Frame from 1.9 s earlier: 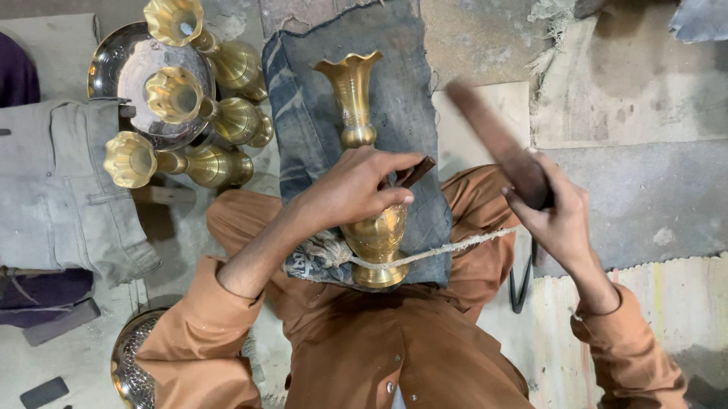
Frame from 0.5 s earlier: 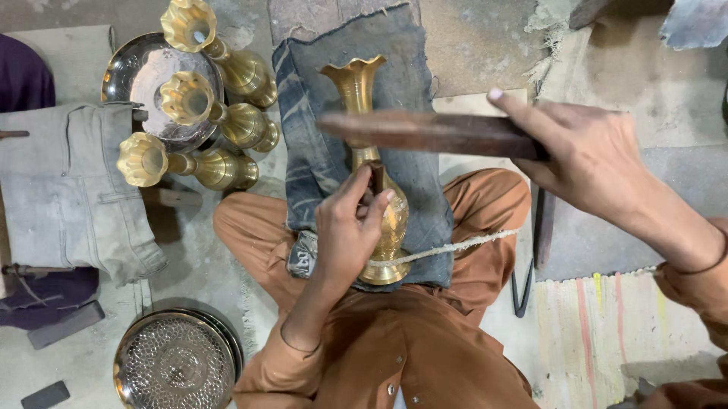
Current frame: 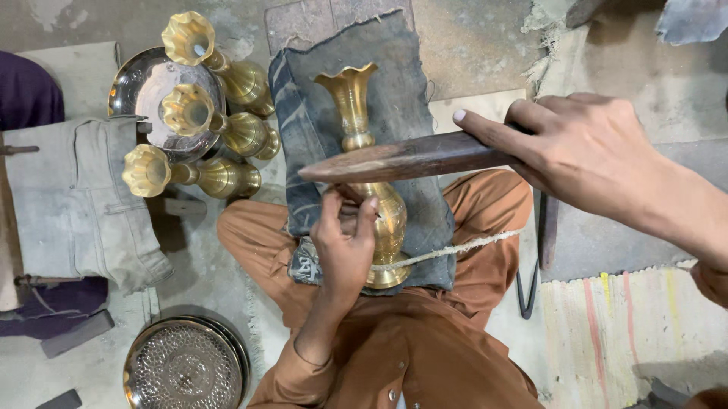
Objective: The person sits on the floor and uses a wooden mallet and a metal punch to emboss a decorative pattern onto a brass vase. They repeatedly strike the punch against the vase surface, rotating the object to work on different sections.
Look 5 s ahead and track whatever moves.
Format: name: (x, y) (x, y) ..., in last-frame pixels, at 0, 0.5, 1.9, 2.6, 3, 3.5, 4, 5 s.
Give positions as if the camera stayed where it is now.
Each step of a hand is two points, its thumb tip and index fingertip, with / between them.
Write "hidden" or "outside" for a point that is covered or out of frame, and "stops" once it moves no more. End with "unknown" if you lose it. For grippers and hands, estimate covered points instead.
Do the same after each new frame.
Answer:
long wooden mallet stick: (438, 155) (471, 151) (420, 138) (501, 141) (490, 258) (530, 270) (568, 267) (534, 263)
small dark metal punch: (353, 195) (350, 210) (360, 196) (365, 169) (416, 204) (429, 179) (431, 212) (391, 172)
left hand: (375, 201)/(358, 193) (376, 208)/(352, 198) (381, 201)/(363, 189) (386, 187)/(380, 158) (414, 231)/(432, 194) (415, 211)/(452, 161) (413, 236)/(455, 190) (388, 205)/(407, 161)
right hand: (520, 148)/(466, 111) (545, 144)/(477, 107) (508, 149)/(465, 95) (520, 198)/(533, 158) (457, 282)/(472, 269) (485, 314)/(500, 291) (505, 314)/(518, 287) (484, 312)/(497, 285)

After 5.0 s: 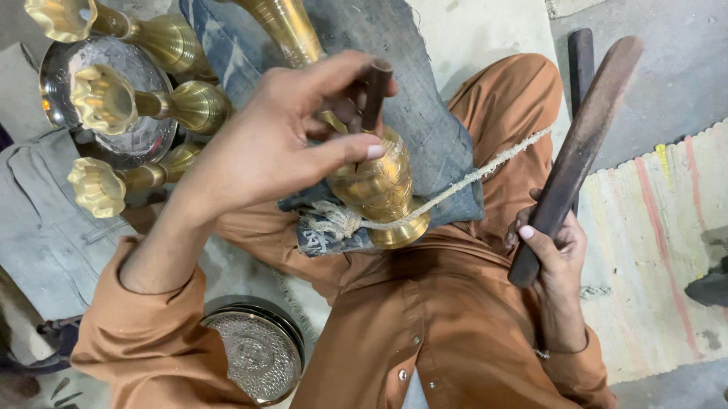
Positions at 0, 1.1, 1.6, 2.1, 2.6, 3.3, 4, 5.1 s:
long wooden mallet stick: (574, 159) (535, 199) (571, 216) (525, 212) (550, 211) (541, 213) (515, 213) (581, 216)
small dark metal punch: (373, 102) (448, 190) (449, 189) (449, 193) (448, 191) (446, 194) (441, 193) (443, 186)
left hand: (381, 147)/(390, 81) (412, 208)/(464, 201) (416, 207)/(470, 201) (417, 210)/(474, 206) (412, 208)/(458, 205) (411, 212)/(460, 212) (407, 209)/(465, 207) (413, 205)/(471, 196)
right hand: (525, 229)/(533, 195) (479, 238)/(499, 232) (483, 229)/(496, 234) (465, 231)/(482, 229) (467, 231)/(495, 221) (468, 230)/(502, 214) (469, 224)/(500, 215) (488, 225)/(551, 205)

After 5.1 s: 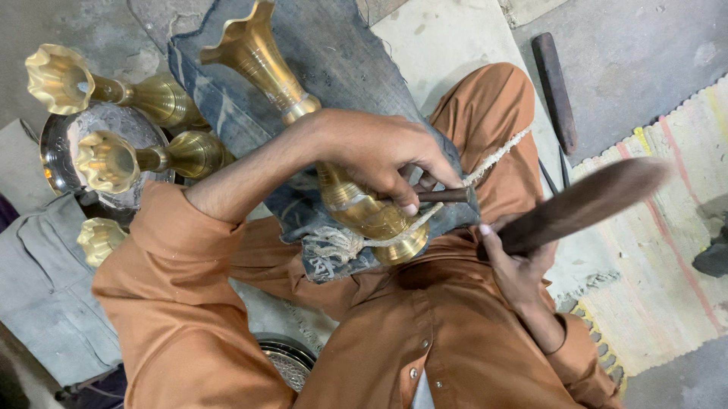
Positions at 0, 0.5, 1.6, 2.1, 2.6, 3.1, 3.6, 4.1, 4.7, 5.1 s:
long wooden mallet stick: (574, 207) (571, 206) (512, 215) (595, 195) (501, 205) (632, 200) (590, 136) (541, 167) (581, 92) (547, 73)
small dark metal punch: (437, 197) (435, 198) (426, 203) (424, 200) (423, 201) (416, 196) (403, 184) (403, 180) (392, 175) (379, 172)
left hand: (411, 219)/(465, 203) (408, 219)/(465, 204) (402, 222)/(458, 199) (398, 218)/(453, 194) (393, 215)/(446, 192) (395, 215)/(439, 188) (394, 209)/(428, 168) (392, 209)/(424, 164) (388, 200)/(412, 156) (383, 193)/(391, 150)
right hand: (488, 228)/(544, 200) (486, 226)/(533, 198) (482, 220)/(540, 195) (493, 222)/(549, 187) (496, 219)/(532, 187) (521, 206)/(569, 179) (525, 189)/(571, 164) (539, 178)/(608, 127) (538, 157)/(582, 116) (529, 147)/(553, 66)

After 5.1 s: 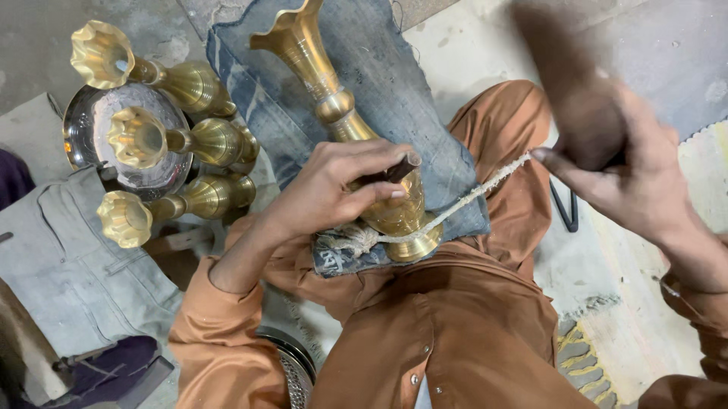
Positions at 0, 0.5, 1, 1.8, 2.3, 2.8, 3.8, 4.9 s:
long wooden mallet stick: (569, 91) (491, 86) (473, 58) (599, 206) (527, 179) (547, 166) (527, 186) (515, 198)
small dark metal punch: (398, 172) (383, 169) (375, 160) (409, 150) (443, 157) (447, 168) (450, 180) (446, 190)
left hand: (400, 192)/(412, 151) (393, 185)/(392, 149) (388, 179)/(380, 149) (415, 181)/(416, 129) (431, 181)/(460, 132) (435, 190)/(470, 148) (438, 202)/(480, 165) (427, 207)/(467, 180)
right hand: (545, 161)/(576, 84) (556, 141)/(555, 47) (544, 119)/(518, 35) (562, 186)/(598, 163) (506, 218)/(536, 188) (516, 204)/(559, 176) (508, 206)/(560, 177) (502, 211)/(561, 179)

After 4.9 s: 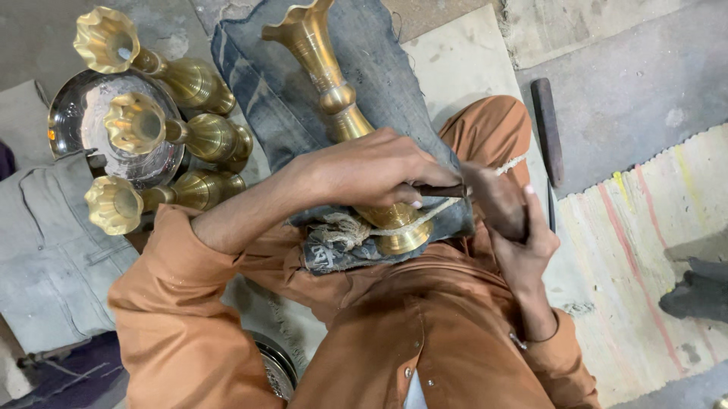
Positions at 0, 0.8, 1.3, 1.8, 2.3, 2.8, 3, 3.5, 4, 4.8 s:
long wooden mallet stick: (498, 204) (581, 200) (478, 213) (507, 221) (525, 198) (515, 195) (500, 184) (499, 138) (475, 53) (370, 116)
small dark metal punch: (436, 191) (428, 196) (413, 199) (420, 206) (422, 184) (419, 189) (416, 186) (397, 163) (381, 152) (351, 176)
left hand: (417, 208)/(455, 182) (411, 212)/(447, 188) (403, 215)/(442, 193) (401, 212)/(432, 203) (409, 208)/(448, 175) (406, 209)/(442, 182) (404, 203)/(439, 173) (397, 181)/(407, 147) (390, 170)/(383, 135) (373, 176)/(351, 158)
right hand: (486, 217)/(541, 187) (493, 215)/(535, 197) (500, 218)/(543, 191) (511, 219)/(541, 199) (518, 216)/(559, 187) (548, 201)/(599, 191) (537, 194)/(558, 175) (549, 150)/(579, 85) (531, 104)/(512, 25) (461, 65)/(374, 47)

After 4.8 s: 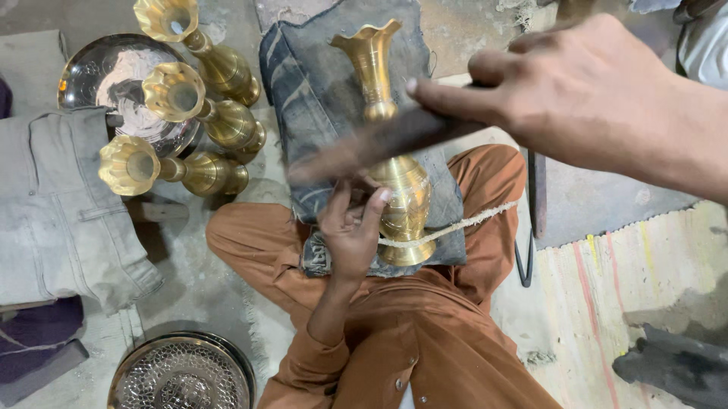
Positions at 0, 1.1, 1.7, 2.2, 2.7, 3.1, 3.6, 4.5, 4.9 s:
long wooden mallet stick: (398, 134) (347, 92) (539, 146) (519, 218) (514, 231) (621, 229) (616, 241) (490, 198) (460, 164)
small dark metal punch: (362, 187) (363, 192) (413, 186) (444, 195) (448, 209) (445, 209) (440, 212) (320, 119) (322, 127)
left hand: (383, 192)/(365, 171) (387, 190)/(371, 180) (410, 204)/(419, 173) (428, 214)/(463, 182) (429, 224)/(470, 202) (428, 225)/(462, 206) (419, 226)/(454, 209) (333, 115)/(325, 95) (327, 108)/(323, 101)
right hand: (487, 108)/(417, 75) (491, 121)/(420, 54) (549, 199)/(564, 146) (512, 247)/(545, 216) (525, 239)/(576, 220) (518, 234)/(572, 216) (513, 233)/(565, 216) (445, 249)/(458, 221) (425, 221)/(429, 183)

